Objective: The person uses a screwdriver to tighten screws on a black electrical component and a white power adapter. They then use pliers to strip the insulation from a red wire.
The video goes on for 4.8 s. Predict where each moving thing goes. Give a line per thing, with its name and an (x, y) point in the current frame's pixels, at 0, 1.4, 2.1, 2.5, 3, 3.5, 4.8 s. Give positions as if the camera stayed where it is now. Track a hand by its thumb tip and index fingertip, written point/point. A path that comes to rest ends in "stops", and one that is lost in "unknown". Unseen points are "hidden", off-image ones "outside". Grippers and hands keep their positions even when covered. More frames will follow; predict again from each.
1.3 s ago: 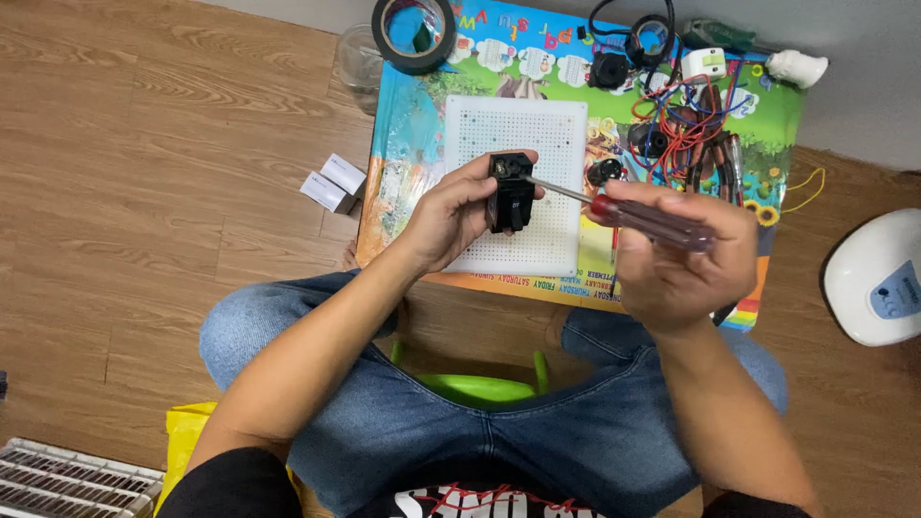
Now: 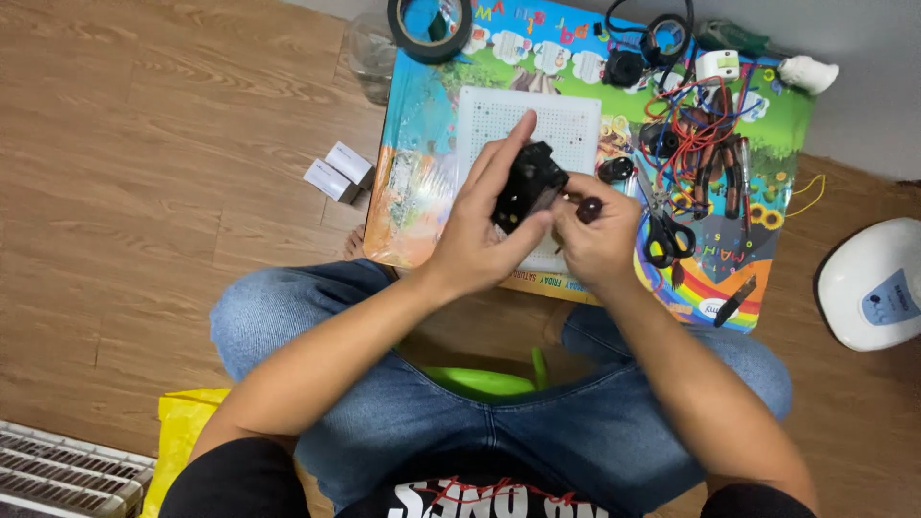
black circuit breaker: (528, 187) (540, 184) (518, 155) (521, 159) (533, 166) (542, 216) (518, 183)
screwdriver with translucent dark red handle: (587, 210) (606, 247) (663, 246) (620, 258) (601, 216) (617, 151) (551, 282)
left hand: (552, 209)/(530, 114) (535, 195)/(540, 158) (502, 152)/(531, 147) (503, 155)/(537, 140) (521, 164)/(518, 107) (536, 196)/(542, 201) (496, 169)/(518, 171)
right hand: (539, 191)/(543, 186) (589, 249)/(624, 240) (695, 269)/(706, 248) (648, 274)/(654, 255) (610, 228)/(666, 207) (638, 115)/(668, 73) (541, 307)/(548, 265)

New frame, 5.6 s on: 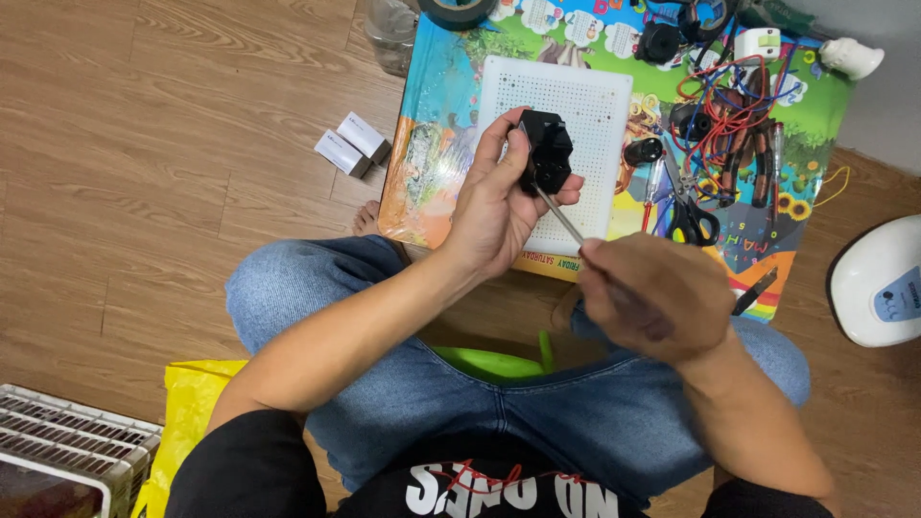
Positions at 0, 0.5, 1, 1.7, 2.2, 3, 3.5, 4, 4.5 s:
black circuit breaker: (544, 152) (546, 146) (532, 149) (494, 142) (499, 141) (496, 138) (527, 144) (537, 145) (538, 144)
screwdriver with translucent dark red handle: (604, 266) hidden (864, 213) (678, 205) (686, 213) (657, 206) stops
small clear tester screwdriver: (651, 196) (651, 196) hidden hidden hidden (696, 184) (801, 213) (543, 191) (547, 186)
left hand: (514, 131)/(524, 112) (520, 128)/(542, 120) (513, 133)/(526, 118) (475, 95)/(505, 95) (481, 105)/(508, 90) (478, 100)/(503, 86) (521, 102)/(532, 101) (526, 108)/(546, 108) (522, 110)/(529, 108)
right hand: (581, 274)/(586, 249) (650, 244)/(663, 231) (774, 164)/(739, 202) (611, 202)/(628, 202) (621, 210)/(639, 213) (677, 208)/(684, 212) (851, 201)/(803, 199) (564, 206)/(540, 196) (563, 202)/(549, 195)

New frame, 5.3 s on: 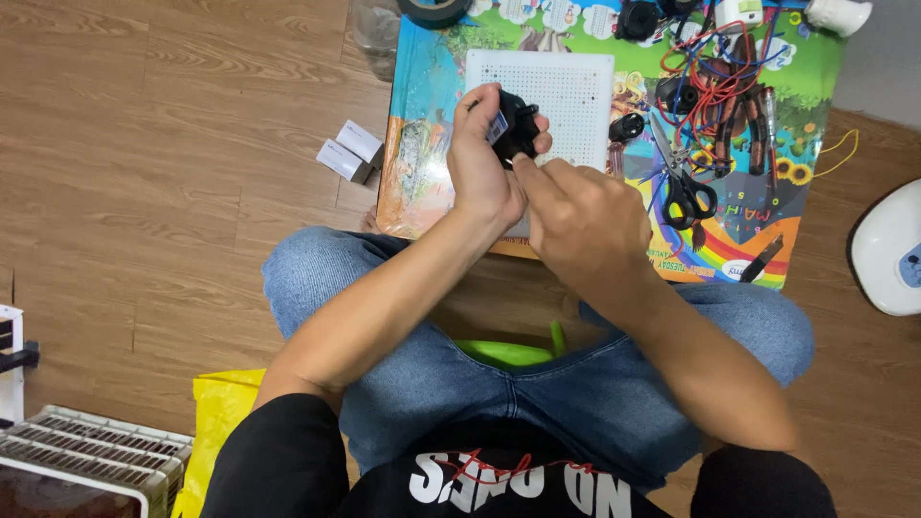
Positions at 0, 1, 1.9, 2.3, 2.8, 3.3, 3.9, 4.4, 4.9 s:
black circuit breaker: (512, 127) (523, 122) (528, 123) (518, 118) (519, 121) (474, 115) (457, 108) (483, 75) (493, 77)
small clear tester screwdriver: (511, 164) (525, 157) (534, 157) (543, 154) (536, 162) (704, 140) (703, 156) (706, 194) (706, 194)
left hand: (491, 88)/(494, 98) (503, 84)/(513, 95) (509, 83)/(516, 95) (494, 78)/(529, 94) (500, 83)/(506, 89) (471, 80)/(475, 68) (470, 135)/(461, 69) (499, 100)/(490, 40) (502, 107)/(504, 57)
right hand: (538, 189)/(518, 159) (541, 186)/(535, 166) (558, 173)/(555, 180) (572, 179)/(554, 169) (565, 188)/(547, 174) (699, 140)/(699, 132) (707, 155)/(708, 151) (724, 138)/(733, 136) (691, 128)/(705, 128)

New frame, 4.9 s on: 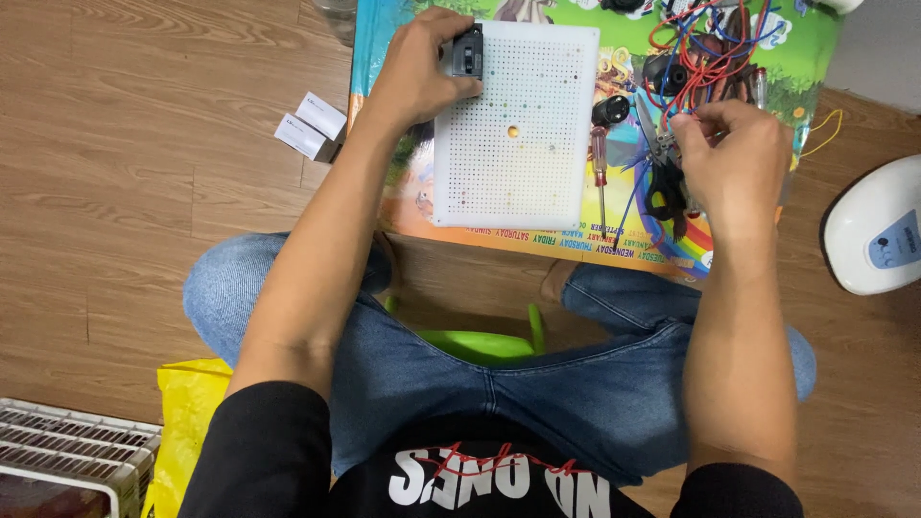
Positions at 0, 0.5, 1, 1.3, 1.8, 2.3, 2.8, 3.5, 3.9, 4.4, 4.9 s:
screwdriver with translucent dark red handle: (600, 176) (600, 176) (600, 176) (600, 176) (600, 176) (600, 176) (602, 187) (682, 77) (624, 55) (620, 73) (478, 47)
left hand: (476, 88)/(478, 30) (480, 91)/(479, 29) (482, 22)/outside (452, 47)/(454, 31) (471, 59)/(468, 42) (582, 186)/(632, 155) (551, 169)/(557, 162) (512, 128)/(520, 136) (514, 123)/(533, 122) (508, 125)/(522, 124) (474, 82)/(475, 91)
right hand: (680, 116)/(695, 116) (732, 114)/(731, 109) (717, 121)/(710, 114) (707, 128)/(701, 111) (670, 138)/(677, 128) (603, 191)/(625, 129) (586, 155)/(601, 152) (744, 42)/outside (680, 36)/outside (654, 51)/outside (516, 27)/outside

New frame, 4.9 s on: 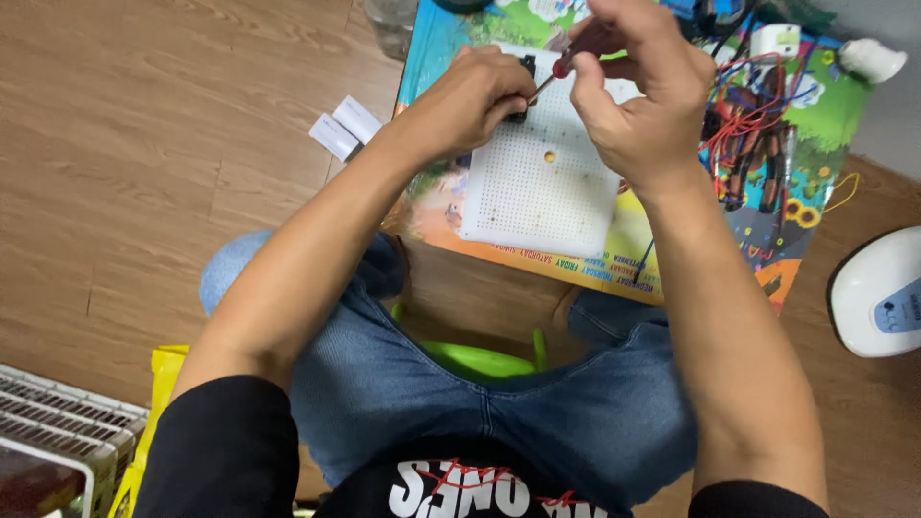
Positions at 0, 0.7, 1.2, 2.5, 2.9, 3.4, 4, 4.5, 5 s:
screwdriver with translucent dark red handle: (568, 62) (552, 83) (543, 85) (534, 74) (522, 90) (523, 85) (527, 93) (516, 87) (523, 93)
left hand: (525, 100)/(525, 108) (516, 113)/(519, 115) (498, 119)/(531, 69) (511, 122)/(535, 56) (506, 123)/(533, 58) (501, 120)/(535, 46) stops
right hand: (588, 50)/(592, 3) (559, 80)/(558, 45) (549, 89)/(542, 59) (540, 77)/(542, 61) (511, 86)/(510, 47) (507, 92)/(517, 40) (529, 85)/(512, 38) (513, 85)/(515, 34) (538, 88)/(520, 44)

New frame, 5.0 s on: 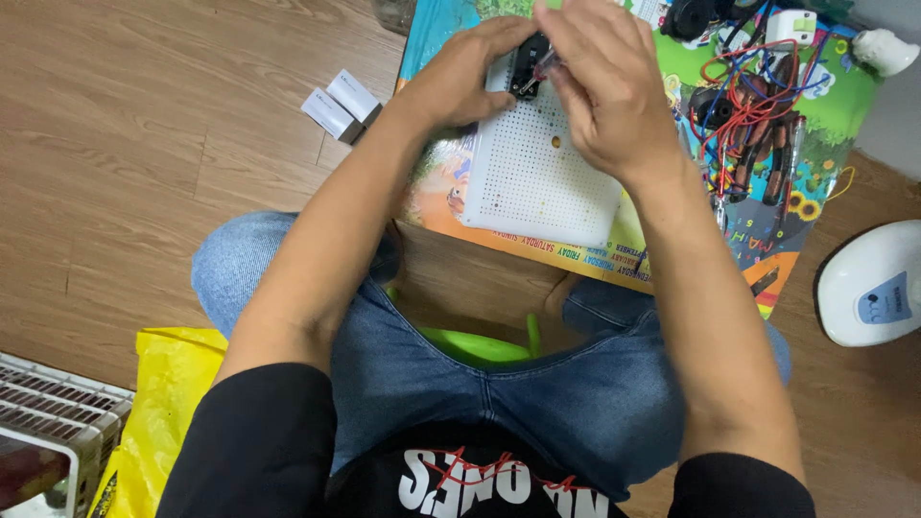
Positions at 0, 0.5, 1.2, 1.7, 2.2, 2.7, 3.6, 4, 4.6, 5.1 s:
left hand: (511, 103)/(543, 19) (499, 84)/(539, 23) (507, 104)/(536, 21) stops
right hand: (556, 62)/(543, 11) (541, 73)/(566, 55) (552, 65)/(570, 21) (539, 74)/(555, 20) (545, 73)/(561, 37) (540, 59)/(577, 35) (541, 60)/(585, 40) (534, 69)/(560, 40) (537, 64)/(580, 30) (539, 67)/(567, 42)

